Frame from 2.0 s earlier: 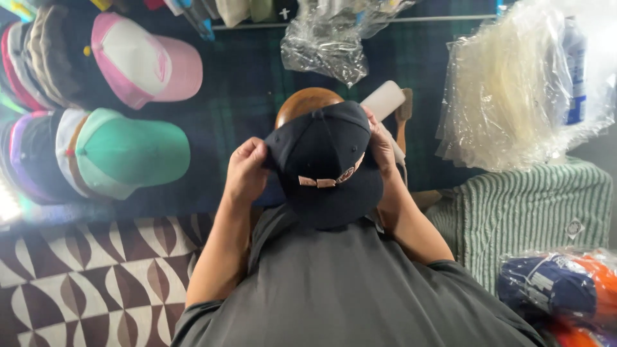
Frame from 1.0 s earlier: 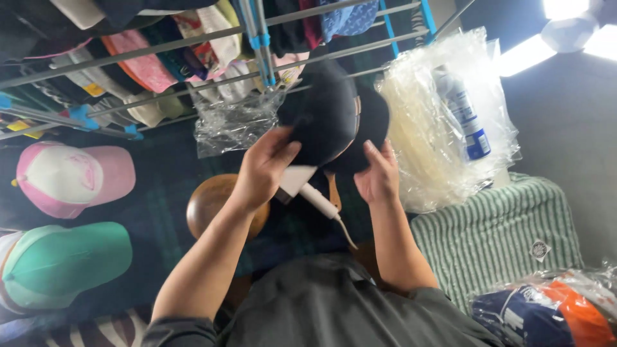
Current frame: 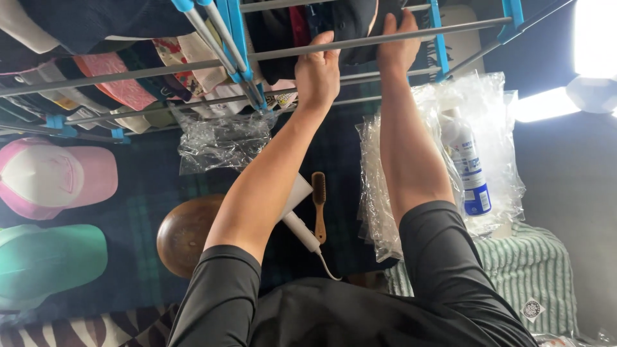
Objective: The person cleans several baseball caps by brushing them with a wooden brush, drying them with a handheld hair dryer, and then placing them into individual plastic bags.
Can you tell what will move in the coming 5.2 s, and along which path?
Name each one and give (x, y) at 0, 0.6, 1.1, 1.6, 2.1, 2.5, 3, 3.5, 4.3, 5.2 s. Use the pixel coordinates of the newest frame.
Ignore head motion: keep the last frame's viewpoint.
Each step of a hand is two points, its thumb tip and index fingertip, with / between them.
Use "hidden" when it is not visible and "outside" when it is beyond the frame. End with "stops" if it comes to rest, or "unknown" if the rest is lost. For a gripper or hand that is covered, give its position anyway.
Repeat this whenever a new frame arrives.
black baseball cap with copper logo: (362, 24) (352, 28) (340, 53) (297, 81) stops
crumpled clear plastic bag: (224, 143) (224, 143) (224, 143) (224, 143) (173, 184) (171, 225) (219, 218) (215, 230) (201, 211) (147, 255)
left hand: (334, 44)/(332, 34) (332, 49)/(329, 45) (316, 77)/(312, 72) (195, 276)/(193, 269) (104, 302)/(127, 259) (126, 268)/(123, 242) (168, 261)/(160, 244) (151, 272)/(151, 265) (152, 294)/(150, 281) outside/(6, 291)
right hand: (392, 17)/(405, 10) (371, 16)/outside (393, 31)/(391, 12) (229, 133)/(217, 102) (171, 245)/(171, 248) (179, 309)/(168, 284) (230, 234)/(243, 217) (201, 229)/(212, 187) (212, 208)/(227, 169) (172, 229)/(180, 173)

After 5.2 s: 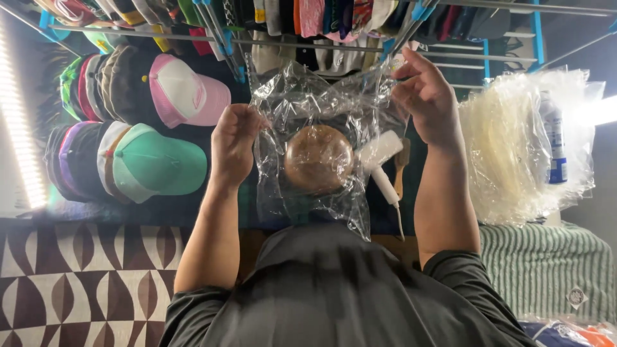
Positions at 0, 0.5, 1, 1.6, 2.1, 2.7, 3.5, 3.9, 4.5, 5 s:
crumpled clear plastic bag: (318, 140) (324, 136) (318, 114) (322, 115) (320, 129) (319, 143) (318, 102) (321, 122) (315, 115) (308, 135)
left hand: (255, 116)/(258, 117) (238, 120)/(243, 120) (211, 111)/(215, 111) (217, 97)/(222, 79) (201, 73)/(214, 72) (228, 87)/(238, 84) (246, 122)/(255, 129) (247, 120)/(250, 130) (259, 151)/(235, 132) (276, 171)/(260, 157)
right hand: (396, 93)/(408, 54) (436, 42)/(433, 47) (391, 122)/(403, 91) (401, 133)/(412, 97) (362, 180)/(363, 157) (427, 62)/(423, 51) (435, 68)/(420, 51) (396, 120)/(391, 118) (376, 155)/(389, 122) (357, 193)/(357, 167)

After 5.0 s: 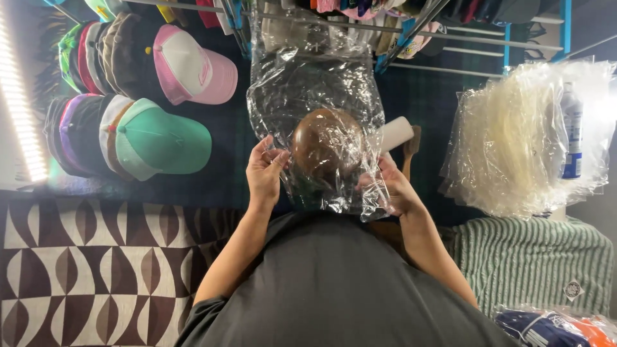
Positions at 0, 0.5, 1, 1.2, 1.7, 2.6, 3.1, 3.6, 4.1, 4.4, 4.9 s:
crumpled clear plastic bag: (318, 116) (327, 114) (325, 114) (327, 114) (340, 110) (331, 113) (329, 118) (325, 127) (326, 130) (324, 131) (320, 138)
left hand: (284, 152)/(268, 137) (273, 164)/(272, 143) (270, 134)/(246, 104) (264, 108)/(235, 73) (265, 135)/(263, 104) (280, 92)/(244, 66) (282, 109)/(281, 125) (280, 118)/(266, 122) (349, 151)/(334, 111) (337, 154)/(321, 115) (285, 121)/(263, 119)
right hand: (366, 179)/(368, 152) (381, 189)/(387, 152) (383, 128)/(404, 93) (390, 128)/(413, 86) (423, 121)/(425, 98) (400, 80)/(416, 67) (382, 120)/(392, 113) (382, 125)/(390, 127) (355, 138)/(384, 100) (328, 143)/(340, 115) (331, 152)/(342, 122)

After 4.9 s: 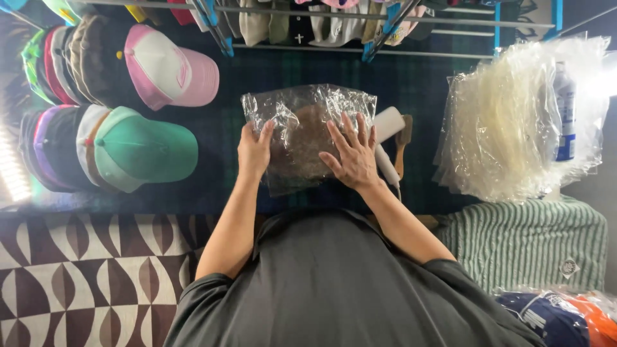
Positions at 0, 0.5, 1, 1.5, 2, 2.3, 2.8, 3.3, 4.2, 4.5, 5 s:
crumpled clear plastic bag: (308, 135) (315, 131) (297, 141) (364, 139) (550, 115) (548, 132) (541, 125) (532, 124) stops
blue and white spray can: (564, 113) (564, 113) (564, 113) (564, 113) (566, 108) (565, 109) outside (562, 92) (578, 117) stops
left hand: (271, 121)/(249, 119) (259, 122)/(255, 134) (245, 132)/(235, 133) (339, 103)/(328, 113) (594, 26)/(567, 36) outside/(600, 60) (599, 55)/(574, 56) (549, 64)/(589, 57) (579, 69)/(612, 55) outside (548, 316)/(594, 317)
right hand: (321, 150)/(330, 117) (378, 104)/(376, 115) (348, 138)/(362, 133) (446, 184)/(441, 190) (566, 135)/(573, 130) (553, 140)/(581, 126) outside (535, 126)/(577, 108) (533, 225)/(547, 223) (506, 327)/(510, 328) (549, 323)/outside

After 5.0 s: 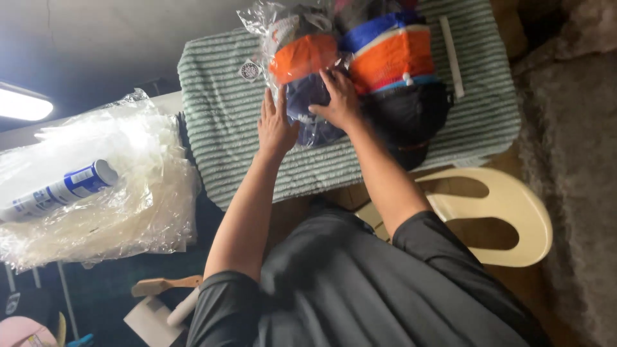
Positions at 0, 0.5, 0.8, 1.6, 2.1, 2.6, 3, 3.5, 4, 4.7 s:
navy cap with white lettering: (313, 111) (315, 110) (315, 111) (298, 133) (272, 155) (271, 197) (204, 260) outside outside outside
clear plastic cap bag: (311, 111) (316, 110) (315, 111) (297, 134) (273, 157) (271, 195) (205, 258) outside outside outside
bagged cap bunch with orange cap in front: (302, 46) (297, 47) (295, 47) (272, 69) (245, 95) (260, 113) stops
left hand: (298, 122)/(282, 84) (292, 104)/(289, 94) (284, 102)/(285, 94) (259, 116)/(258, 103) (240, 144)/(239, 138) (229, 204)/(222, 197) (187, 327)/(174, 325) outside outside outside
right hand: (310, 105)/(319, 65) (316, 23)/(326, 15) (284, 7)/outside (273, 42)/(281, 42) (249, 63)/(253, 58) (276, 187)/(264, 177) (214, 244)/(208, 239) outside outside outside

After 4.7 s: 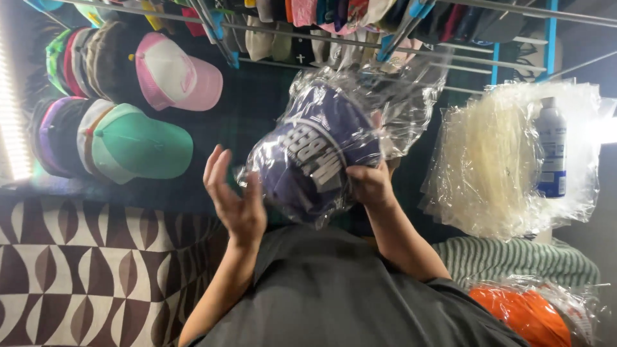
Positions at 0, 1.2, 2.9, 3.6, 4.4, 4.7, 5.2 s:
navy cap with white lettering: (313, 154) (229, 133) (295, 152) (344, 214) (334, 216) stops
clear plastic cap bag: (337, 140) (282, 137) (290, 158) (228, 111) (296, 125) (318, 130) (296, 144)
left hand: (263, 177)/(238, 153) (186, 159)/(146, 113) (176, 137)/(156, 105) (136, 113)/(66, 75) unknown
right hand: (343, 170)/(350, 129) (443, 163)/(435, 141) (386, 204)/(371, 171) (370, 191)/(371, 180) (374, 160)/(382, 105) (359, 148)/(380, 106) (350, 177)/(372, 114)

